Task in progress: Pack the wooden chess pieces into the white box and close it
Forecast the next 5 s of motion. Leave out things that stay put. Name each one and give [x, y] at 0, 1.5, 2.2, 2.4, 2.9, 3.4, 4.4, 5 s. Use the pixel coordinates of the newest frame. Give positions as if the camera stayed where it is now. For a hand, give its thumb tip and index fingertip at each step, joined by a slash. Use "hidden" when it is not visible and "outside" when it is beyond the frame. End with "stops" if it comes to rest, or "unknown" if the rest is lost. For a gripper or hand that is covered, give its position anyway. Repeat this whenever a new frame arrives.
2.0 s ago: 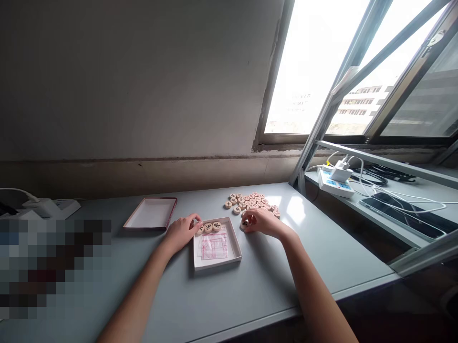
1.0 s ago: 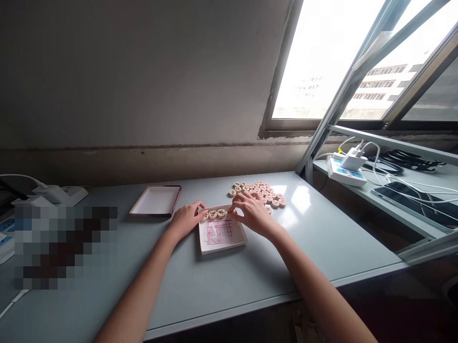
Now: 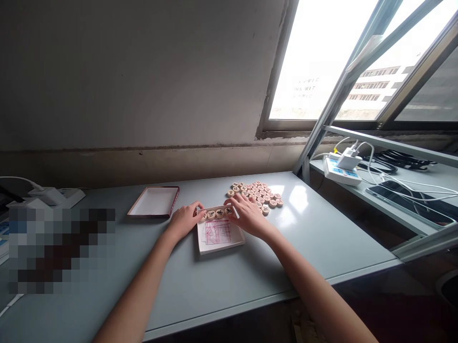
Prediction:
round wooden chess piece: [229, 212] [212, 223] [222, 212] [230, 210] stops
round wooden chess piece: hidden hidden hidden [245, 201] [245, 200] [214, 218] stops
round wooden chess piece: hidden hidden hidden hidden hidden hidden [233, 203] [224, 217]
left hand: [204, 211]/[203, 212] [209, 209]/[206, 208] [210, 218]/[207, 208] [210, 218]/[207, 208] [208, 215]/[207, 208] [209, 213]/[207, 209] [211, 215]/[210, 206] [211, 215]/[210, 206]
right hand: [227, 212]/[226, 206] [215, 224]/[212, 220] [224, 214]/[220, 214] [245, 200]/[245, 198] [242, 197]/[246, 197] [218, 220]/[222, 220] [233, 205]/[234, 202] [226, 218]/[230, 217]

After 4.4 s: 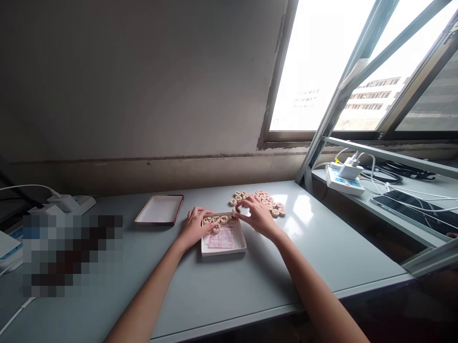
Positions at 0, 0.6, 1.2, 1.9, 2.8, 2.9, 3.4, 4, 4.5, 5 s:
round wooden chess piece: [235, 212] [227, 225] stops
round wooden chess piece: hidden hidden hidden [243, 208] [235, 225] stops
round wooden chess piece: [264, 219] [264, 219] [264, 219] [264, 219] [264, 219] [264, 219] [259, 225] [213, 235] [207, 235] [207, 236]
left hand: [214, 223]/[213, 214] [214, 223]/[213, 214] [213, 222]/[214, 215] [211, 221]/[214, 215] [211, 221]/[214, 216] [211, 221]/[214, 215] [206, 216]/[208, 215] stops
right hand: [236, 213]/[237, 211] [228, 227]/[232, 225] [239, 209]/[237, 211] [243, 210]/[243, 211] [237, 228]/[233, 224] [237, 227]/[233, 226] [258, 228]/[254, 217] [218, 240]/[212, 232] [215, 242]/[214, 242] [260, 216]/[266, 220]

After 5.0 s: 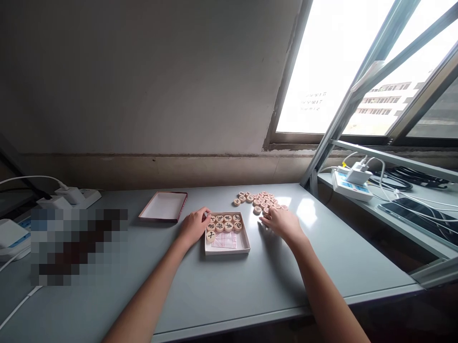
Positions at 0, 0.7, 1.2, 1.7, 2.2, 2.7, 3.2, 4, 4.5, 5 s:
round wooden chess piece: [266, 221] [225, 235] [228, 231] [220, 236] [219, 238] [219, 235] [217, 233] [213, 230] stops
round wooden chess piece: [258, 211] [258, 211] [258, 211] [258, 211] [254, 214] [251, 217] [243, 211] [237, 228] [231, 236] [230, 236]
left hand: [210, 215]/[211, 217] [210, 215]/[211, 217] [210, 216]/[212, 216] [210, 216]/[211, 216] [213, 217]/[211, 216] [223, 240]/[221, 213] [222, 240]/[221, 213] [220, 224]/[222, 216] [219, 223]/[222, 216] [210, 214]/[212, 215]
right hand: [264, 217]/[270, 221] [227, 233]/[221, 233] [228, 237]/[227, 233] [227, 238]/[228, 239] [244, 212]/[242, 213] [249, 214]/[253, 215] [247, 216]/[244, 209] [237, 234]/[233, 228] [234, 239]/[236, 239] [234, 238]/[236, 238]

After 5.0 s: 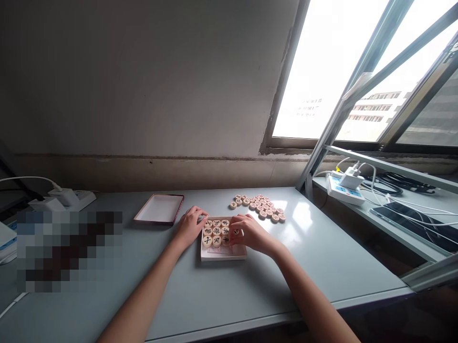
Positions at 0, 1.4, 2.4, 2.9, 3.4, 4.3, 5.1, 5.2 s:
round wooden chess piece: [225, 239] [218, 232] stops
round wooden chess piece: [233, 205] [227, 229] stops
round wooden chess piece: hidden hidden hidden hidden hidden [241, 208] [207, 239] [202, 241]
left hand: [206, 216]/[208, 218] [198, 214]/[199, 215] stops
right hand: [229, 241]/[232, 241] [228, 232]/[226, 230] [228, 226]/[225, 227] [228, 225]/[224, 221] [229, 226]/[227, 233] [238, 212]/[237, 206] [210, 243]/[202, 236] [207, 244]/[201, 239]

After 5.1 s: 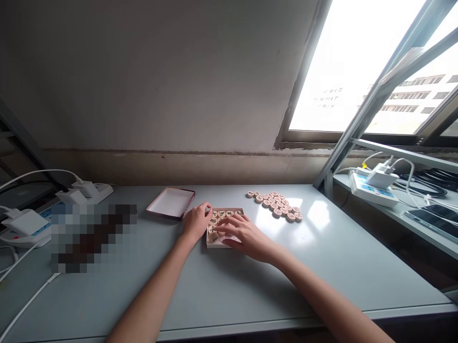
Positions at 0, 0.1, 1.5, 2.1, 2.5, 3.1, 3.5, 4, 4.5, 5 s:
round wooden chess piece: [250, 194] [250, 194] [250, 194] [250, 194] [250, 195] [245, 209] [225, 238] [225, 240] [228, 239] [228, 239]
round wooden chess piece: hidden hidden hidden hidden hidden hidden [259, 199] [259, 199] [255, 206] [251, 212]
right hand: [224, 241]/[215, 233] [220, 241]/[214, 235] [219, 234]/[219, 233] [231, 219]/[231, 221] [251, 206]/[249, 197] [244, 210]/[247, 208] [225, 242]/[225, 237] [229, 235]/[235, 237] [248, 208]/[246, 201] [249, 212]/[248, 211]

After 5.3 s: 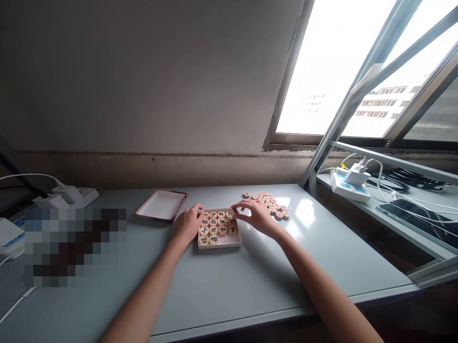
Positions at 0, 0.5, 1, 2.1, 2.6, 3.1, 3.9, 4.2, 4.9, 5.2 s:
white box tray: [219, 229] [219, 229] [219, 229] [219, 229] [219, 229] [219, 229] [219, 229] [229, 214] [225, 216] [223, 215]
round wooden chess piece: [233, 225] [226, 237] [235, 233] stops
round wooden chess piece: [246, 195] [246, 195] hidden [234, 236] [234, 237] [237, 221] stops
round wooden chess piece: hidden hidden hidden hidden [260, 202] [261, 202] [211, 202] stops
round wooden chess piece: hidden hidden hidden hidden hidden hidden [258, 197] [255, 198] [238, 193] [228, 194]
right hand: [234, 215]/[232, 211] [228, 234]/[230, 233] [240, 207]/[239, 201] [233, 242]/[231, 235] [234, 242]/[233, 235] [259, 203]/[254, 203] [216, 196]/[213, 191] [256, 196]/[256, 190] [242, 204]/[236, 204] [242, 206]/[238, 207]

